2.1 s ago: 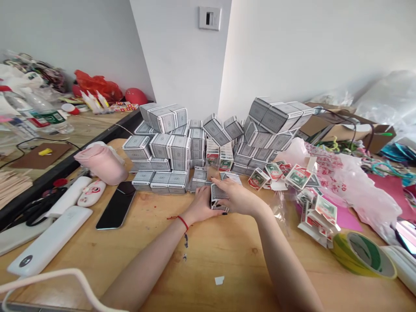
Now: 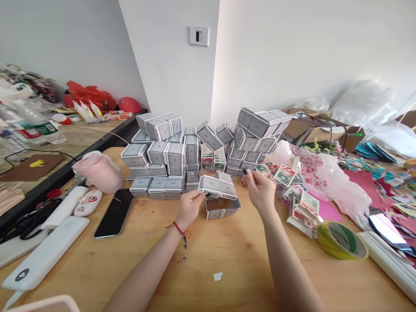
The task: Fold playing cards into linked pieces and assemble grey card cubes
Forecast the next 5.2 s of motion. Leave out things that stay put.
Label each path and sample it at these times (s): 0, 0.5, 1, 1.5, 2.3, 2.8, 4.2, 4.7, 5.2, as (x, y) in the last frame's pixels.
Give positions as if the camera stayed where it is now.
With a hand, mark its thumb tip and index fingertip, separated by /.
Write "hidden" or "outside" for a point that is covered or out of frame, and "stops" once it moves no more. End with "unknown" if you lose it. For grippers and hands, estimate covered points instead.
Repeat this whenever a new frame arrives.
left hand: (207, 193)/(209, 197) (216, 199)/(216, 202) (212, 204)/(206, 201) (211, 207)/(205, 206) (213, 209)/(210, 207) (204, 202)/(204, 203) (205, 206)/(205, 210) (206, 206)/(206, 210) (205, 207)/(203, 209)
right hand: (246, 173)/(242, 181) (240, 191)/(241, 186) (238, 201)/(242, 197) (236, 202)/(242, 201) (237, 203)/(240, 199) (231, 203)/(234, 201) (234, 201)/(236, 198) stops

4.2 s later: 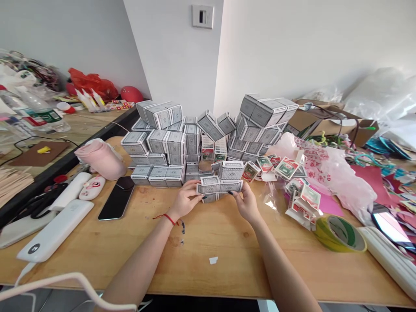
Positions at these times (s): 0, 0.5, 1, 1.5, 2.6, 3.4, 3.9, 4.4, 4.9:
left hand: (203, 196)/(204, 199) (204, 195)/(205, 200) (204, 197)/(201, 198) (205, 194)/(205, 199) (206, 194)/(203, 198) (206, 191)/(207, 189) stops

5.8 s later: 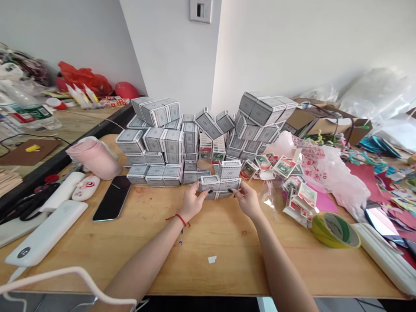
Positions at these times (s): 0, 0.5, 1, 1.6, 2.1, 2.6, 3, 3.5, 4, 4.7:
partly assembled grey playing-card box: (220, 184) (219, 184) (219, 184) (218, 183) (215, 184) (211, 183) stops
left hand: (208, 190)/(208, 186) (208, 191)/(208, 186) (208, 191)/(207, 187) (207, 191)/(207, 183) (204, 188)/(204, 182) (200, 188)/(199, 182) (198, 186)/(197, 183) stops
right hand: (233, 190)/(233, 189) (233, 190)/(233, 190) (232, 190)/(234, 187) (241, 185)/(237, 182) (231, 196)/(229, 182) (230, 194)/(226, 189) (229, 195)/(224, 194) stops

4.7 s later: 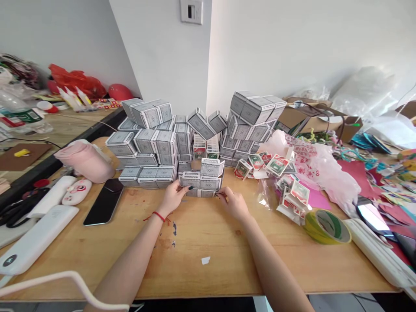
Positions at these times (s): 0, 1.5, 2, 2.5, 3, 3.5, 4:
partly assembled grey playing-card box: (202, 182) (204, 185) (204, 186) (205, 184) (209, 189) (217, 188) (221, 191)
left hand: (190, 186)/(190, 183) (191, 185)/(190, 181) (189, 186)/(189, 181) (191, 186)/(191, 181) (196, 193)/(196, 188) (213, 217)/(214, 196) (222, 222)/(222, 215)

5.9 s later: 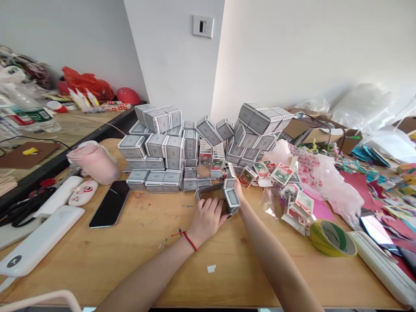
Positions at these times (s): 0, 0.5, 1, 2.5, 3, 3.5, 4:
partly assembled grey playing-card box: (221, 195) (214, 194) (214, 194) (213, 195) (212, 196) (208, 196) (207, 190)
left hand: (226, 216)/(224, 204) (222, 215)/(220, 197) (213, 205)/(217, 201) (197, 189)/(198, 179) (206, 208)/(202, 218) (203, 200)/(204, 208) (197, 178)/(194, 189)
right hand: (222, 177)/(220, 174) (236, 190)/(232, 178) (218, 218)/(225, 184) (226, 205)/(234, 183) (231, 202)/(236, 182) (229, 203)/(232, 200) (219, 193)/(219, 191)

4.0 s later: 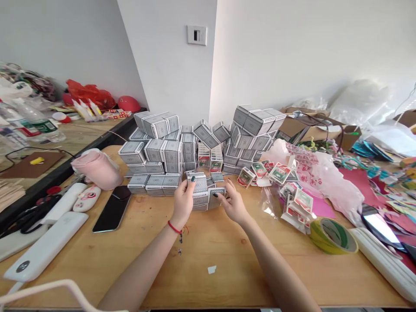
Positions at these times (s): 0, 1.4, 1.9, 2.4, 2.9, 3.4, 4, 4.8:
partly assembled grey playing-card box: (205, 192) (204, 193) (205, 194) (209, 196) (213, 196) (215, 200) (216, 197) (211, 175)
left hand: (195, 180)/(192, 191) (203, 171)/(201, 176) (203, 172)/(202, 177) (205, 174)/(205, 178) (212, 178)/(212, 184) (215, 180)/(216, 186) (225, 192)/(228, 185) (216, 184)/(217, 180)
right hand: (217, 194)/(217, 192) (219, 176)/(219, 175) (215, 175)/(213, 176) (219, 173)/(214, 174) (231, 170)/(225, 170) (231, 167)/(224, 167) (245, 170)/(230, 170) (233, 164)/(230, 180)

